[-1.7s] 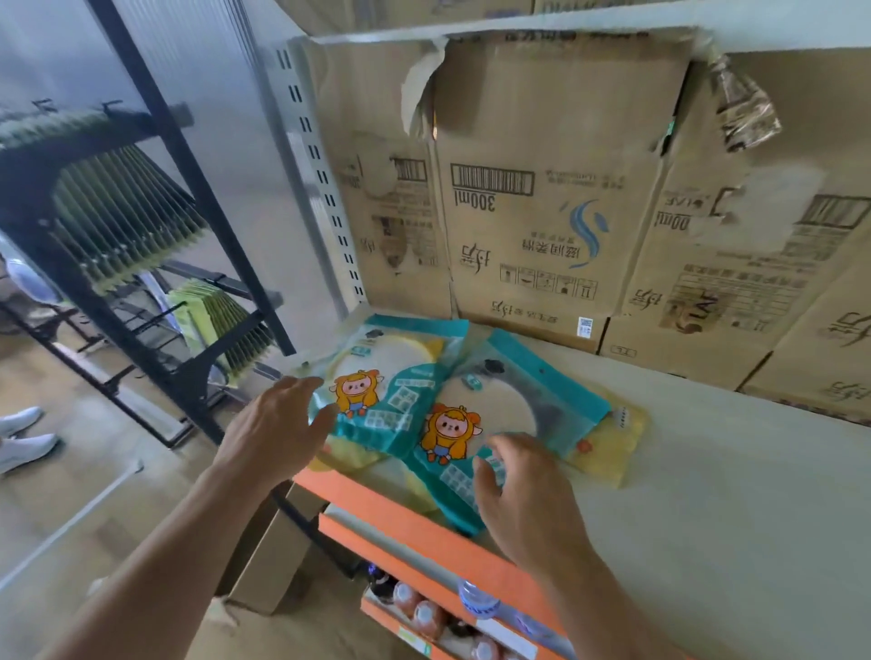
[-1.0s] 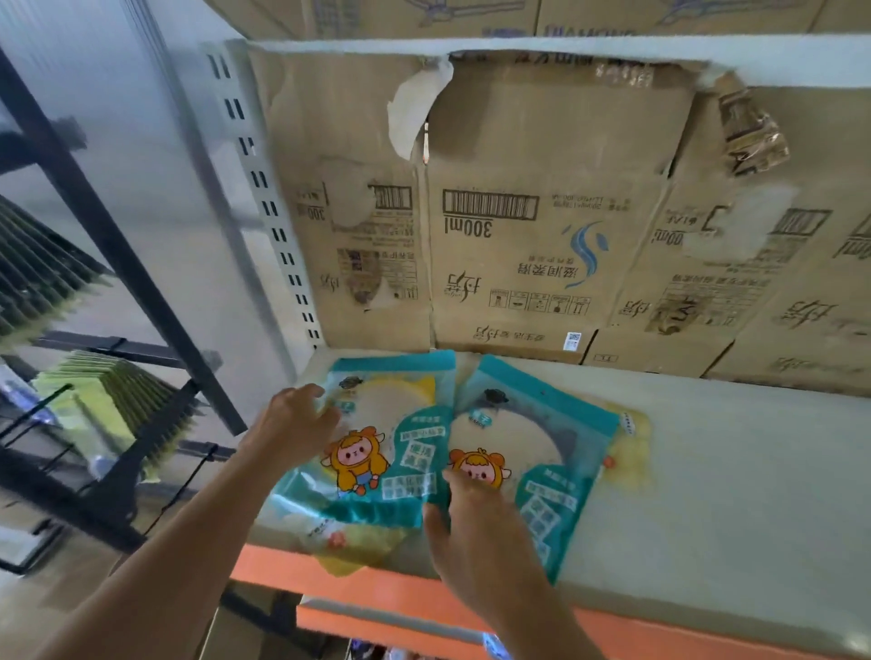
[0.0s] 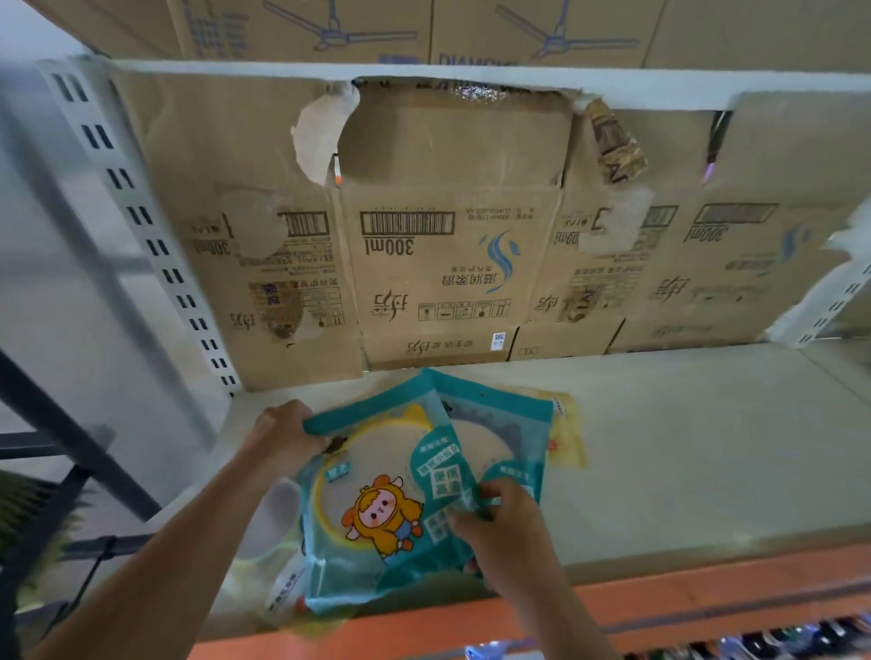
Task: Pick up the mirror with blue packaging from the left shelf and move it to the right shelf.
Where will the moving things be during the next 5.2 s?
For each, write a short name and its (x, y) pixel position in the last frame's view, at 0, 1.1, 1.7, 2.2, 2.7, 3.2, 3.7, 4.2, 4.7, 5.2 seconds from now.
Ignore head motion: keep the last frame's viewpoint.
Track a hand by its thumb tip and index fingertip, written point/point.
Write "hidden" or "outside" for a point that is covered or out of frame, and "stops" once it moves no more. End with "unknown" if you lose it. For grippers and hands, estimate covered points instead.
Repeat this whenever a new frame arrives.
yellow-rimmed mirror in teal-blue packaging: (385, 490) (490, 470) (789, 538) outside outside outside outside outside outside outside
left hand: (325, 438)/(315, 423) (418, 373)/(418, 370) (693, 395)/(691, 404) outside outside outside outside outside outside outside
right hand: (453, 509)/(464, 494) (582, 531)/(586, 543) outside outside outside outside outside outside outside outside

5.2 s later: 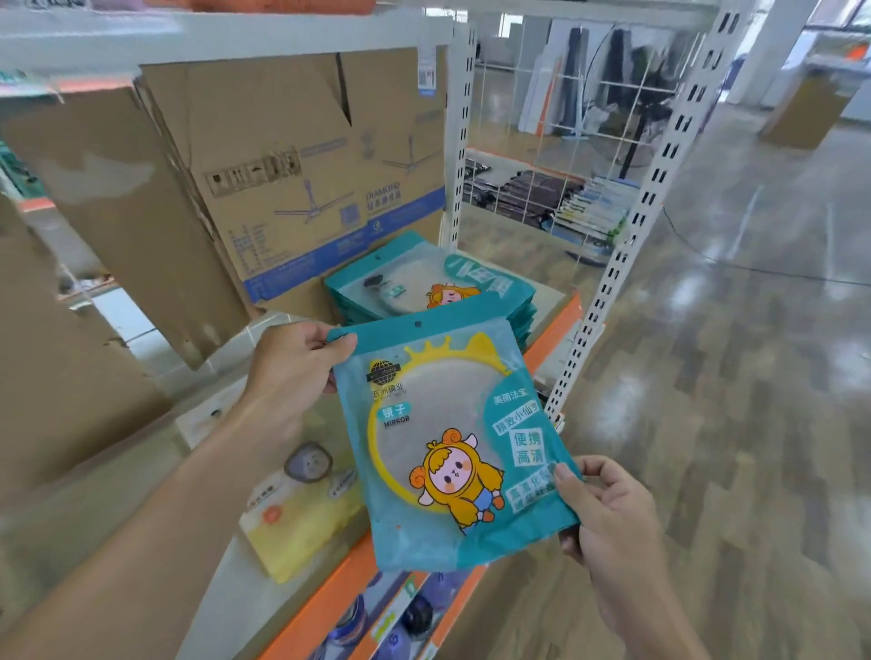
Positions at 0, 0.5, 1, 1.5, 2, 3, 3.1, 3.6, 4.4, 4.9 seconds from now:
yellow-rimmed mirror in teal-blue packaging: (449, 433) (439, 374) (436, 317) (432, 319) (427, 322) (411, 315) (411, 315) (411, 315) (411, 315) hidden
left hand: (352, 335)/(354, 342) (339, 296)/(341, 305) (335, 259)/(338, 271) (332, 270)/(343, 278) (334, 276)/(331, 278) (306, 340)/(288, 335) (293, 362)/(267, 357) (232, 536)/(194, 556) outside outside
right hand: (555, 467)/(554, 482) (543, 366)/(541, 377) (526, 279)/(522, 285) (511, 265)/(506, 272) (511, 273)/(506, 281) (462, 250)/(452, 239) (443, 255)/(431, 239) (337, 382)/(305, 354) outside outside

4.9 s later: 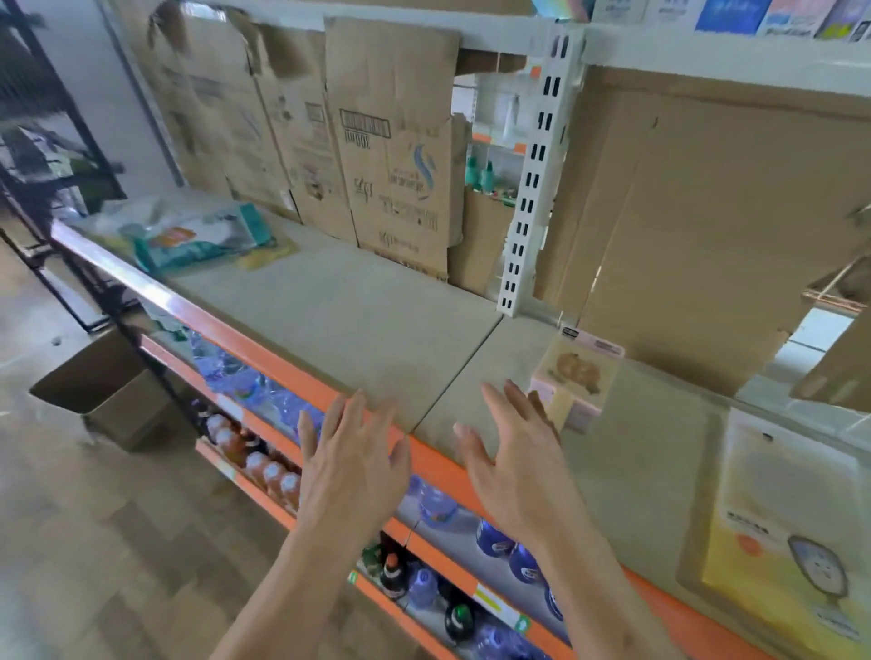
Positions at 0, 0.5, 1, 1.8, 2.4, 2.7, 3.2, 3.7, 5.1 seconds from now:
grey-rimmed mirror in teal-blue packaging: (200, 237) (200, 237) (200, 237) (200, 237) (200, 237) (200, 237) (194, 238) (195, 246) (230, 248)
left hand: (401, 441)/(389, 406) (343, 381)/(333, 350) (213, 355)/(216, 334) (148, 316)/(162, 306) (155, 260)/(159, 241) (152, 247)/(155, 234) (144, 222)/(149, 220) (145, 235)/(148, 232) (186, 231)/(186, 226)
right hand: (460, 419)/(480, 375) (408, 364)/(426, 330) (287, 335)/(316, 314) (234, 307)/(264, 292) (236, 248)/(264, 242) (240, 237)/(262, 236) (241, 234)/(267, 234) (252, 234)/(245, 244) (285, 256)/(262, 259)

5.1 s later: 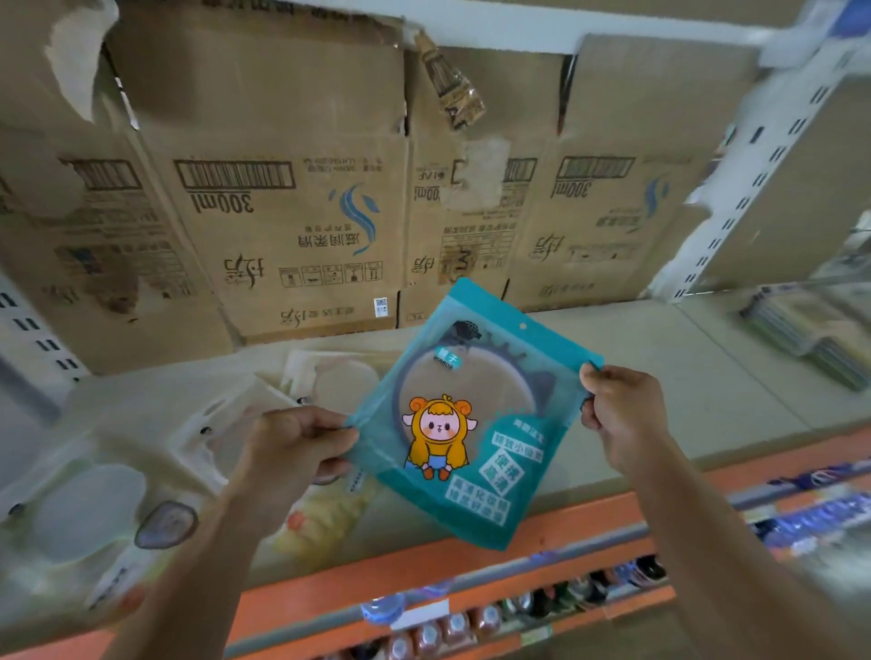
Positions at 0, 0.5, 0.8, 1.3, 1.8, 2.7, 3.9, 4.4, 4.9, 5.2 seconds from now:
grey-rimmed mirror in teal-blue packaging: (472, 408) (580, 428) (657, 436) (742, 436) (780, 393) outside outside outside outside outside
left hand: (353, 437)/(352, 429) (474, 437)/(474, 429) (558, 442)/(566, 435) (660, 429)/(668, 426) (699, 370)/(705, 364) (861, 357)/(870, 350) outside outside outside outside
right hand: (581, 368)/(583, 388) (695, 399)/(696, 413) (780, 412)/(790, 433) outside outside outside outside outside outside outside

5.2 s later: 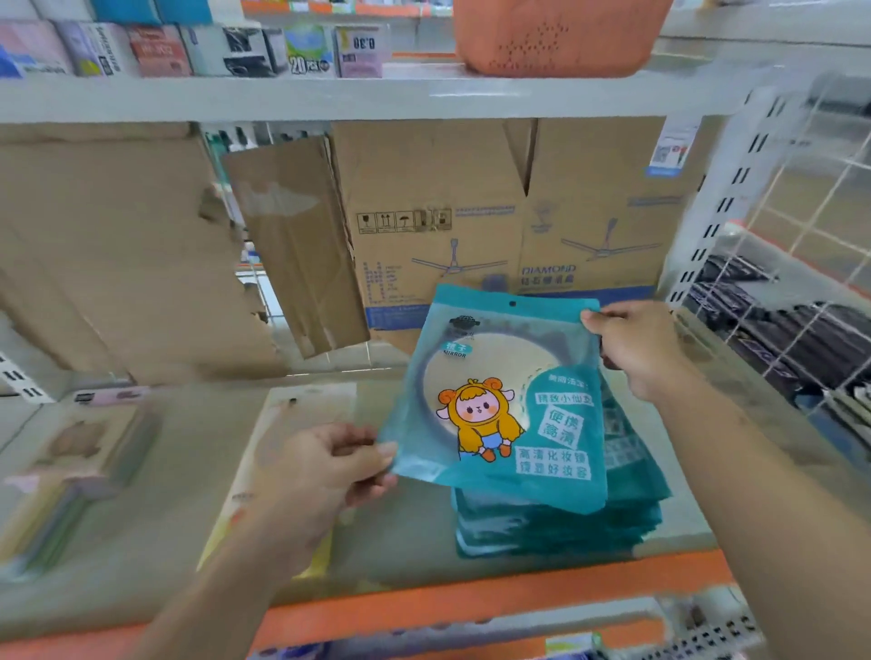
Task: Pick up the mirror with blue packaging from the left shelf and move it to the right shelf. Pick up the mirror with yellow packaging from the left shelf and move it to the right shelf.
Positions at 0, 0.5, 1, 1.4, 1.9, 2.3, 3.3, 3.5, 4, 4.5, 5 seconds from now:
grey-rimmed mirror in teal-blue packaging: (504, 395) (530, 407) (534, 402) (537, 401) (537, 401) (537, 401) hidden hidden hidden hidden hidden
left hand: (394, 450)/(392, 444) (470, 483)/(466, 476) (483, 484)/(484, 476) (444, 469)/(422, 448) (190, 509)/(169, 468) outside outside outside outside outside outside
right hand: (578, 309)/(582, 333) (570, 319)/(568, 323) (576, 314)/(579, 310) (534, 311)/(532, 288) (315, 418)/(326, 384) (66, 548)/(116, 486) outside outside outside outside outside

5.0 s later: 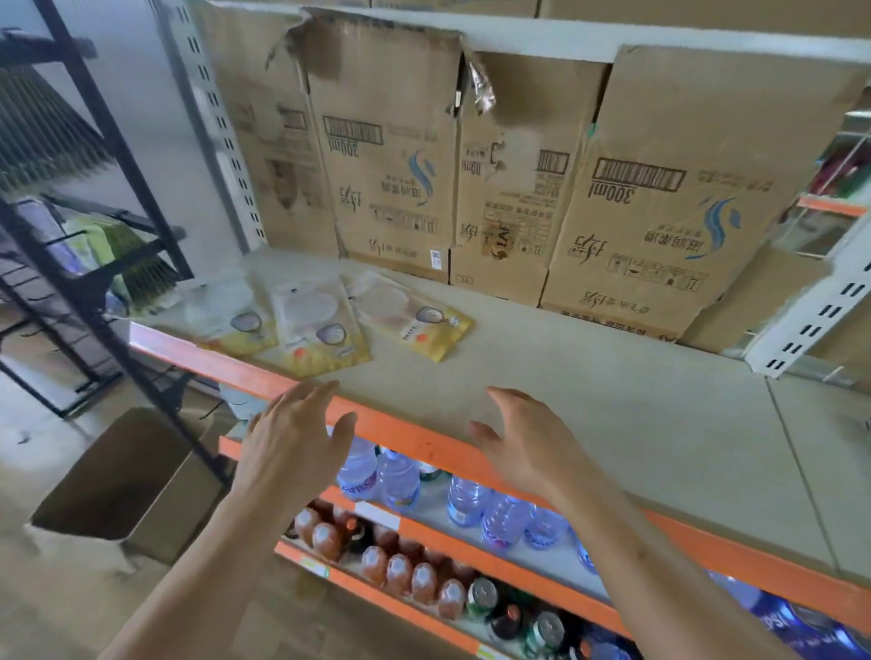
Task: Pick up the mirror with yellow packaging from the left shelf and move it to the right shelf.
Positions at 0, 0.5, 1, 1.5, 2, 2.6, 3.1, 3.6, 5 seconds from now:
pink hand mirror in yellow packaging: (320, 327) (320, 327) (320, 327) (320, 327) (314, 325) (315, 325) (318, 325) (337, 306) (626, 488)
left hand: (350, 409)/(335, 378) (296, 348)/(286, 325) (285, 304)/(278, 292) (290, 291)/(280, 291) (293, 297)/(276, 291) (296, 296)/(270, 302) (283, 299)/(279, 285) (307, 258)/(303, 266) (578, 375)/(569, 380)
right hand: (472, 417)/(488, 390) (403, 368)/(421, 353) (371, 346)/(388, 353) (351, 350)/(369, 352) (337, 349)/(365, 351) (353, 350)/(368, 352) (361, 341)/(369, 341) (384, 339)/(375, 344) (714, 606)/(699, 612)

